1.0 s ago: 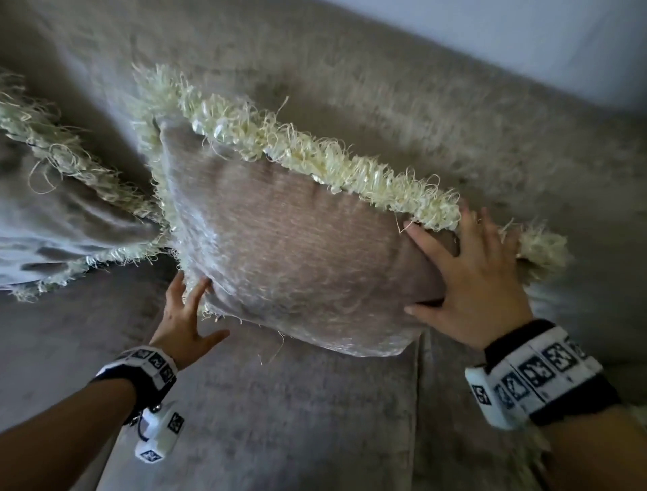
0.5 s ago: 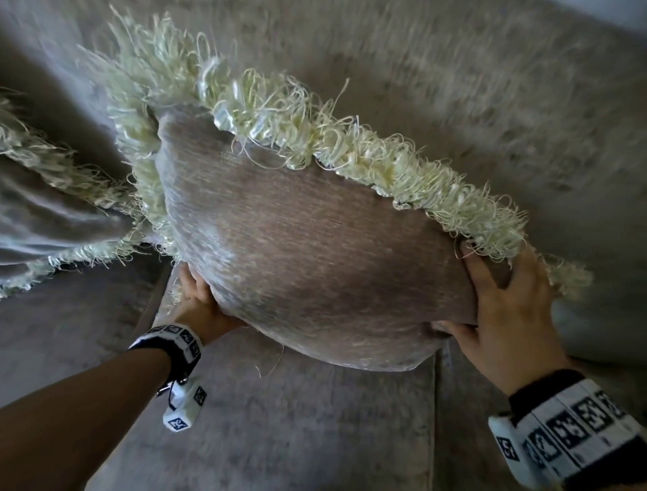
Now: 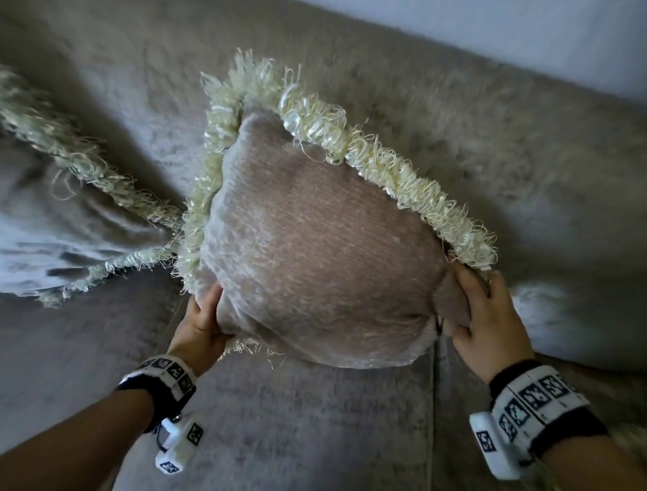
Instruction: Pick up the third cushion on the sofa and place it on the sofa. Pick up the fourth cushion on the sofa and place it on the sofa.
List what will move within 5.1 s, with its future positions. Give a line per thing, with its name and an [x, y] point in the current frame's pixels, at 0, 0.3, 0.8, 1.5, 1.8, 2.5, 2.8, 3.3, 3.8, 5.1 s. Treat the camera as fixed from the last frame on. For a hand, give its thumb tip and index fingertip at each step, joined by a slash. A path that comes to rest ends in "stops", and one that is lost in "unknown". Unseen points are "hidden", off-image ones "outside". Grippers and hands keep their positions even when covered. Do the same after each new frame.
taupe velvet cushion with cream fringe: [326, 238] [358, 203] [333, 230] [323, 234] [317, 257] stops
left hand: [240, 339]/[225, 279] [190, 300]/[202, 226] [173, 282]/[209, 221] [183, 299]/[195, 234] [231, 313]/[236, 269] outside outside outside outside [586, 387]/[621, 333]
right hand: [453, 322]/[452, 262] [501, 341]/[521, 276] [444, 336]/[461, 288] [438, 357]/[463, 307] [498, 430]/[511, 389] outside outside outside outside outside

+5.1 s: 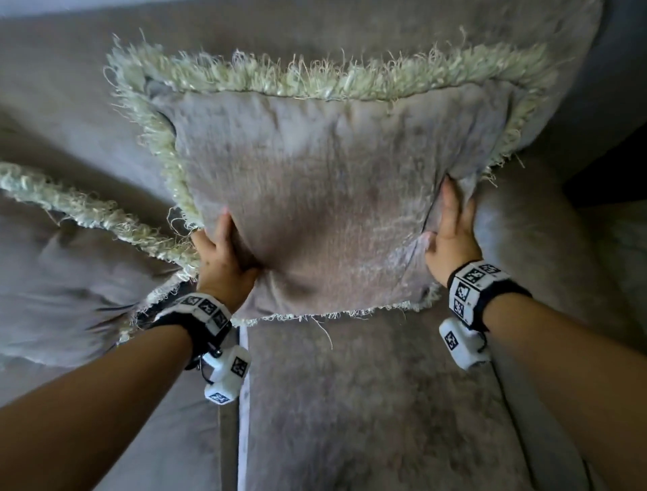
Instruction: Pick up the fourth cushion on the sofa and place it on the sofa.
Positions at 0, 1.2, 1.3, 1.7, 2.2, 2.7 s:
taupe velvet cushion with cream fringe: [329, 192] [322, 216] [320, 217] [314, 225] [372, 146] [349, 189]
left hand: [259, 270]/[226, 211] [297, 322]/[250, 277] [298, 323]/[250, 277] [279, 318]/[254, 278] [230, 262]/[225, 191] [226, 272]/[236, 213]
right hand: [435, 239]/[443, 177] [435, 215]/[396, 147] [431, 214]/[396, 151] [450, 225]/[423, 188] [533, 234]/[541, 175] [476, 251]/[471, 206]

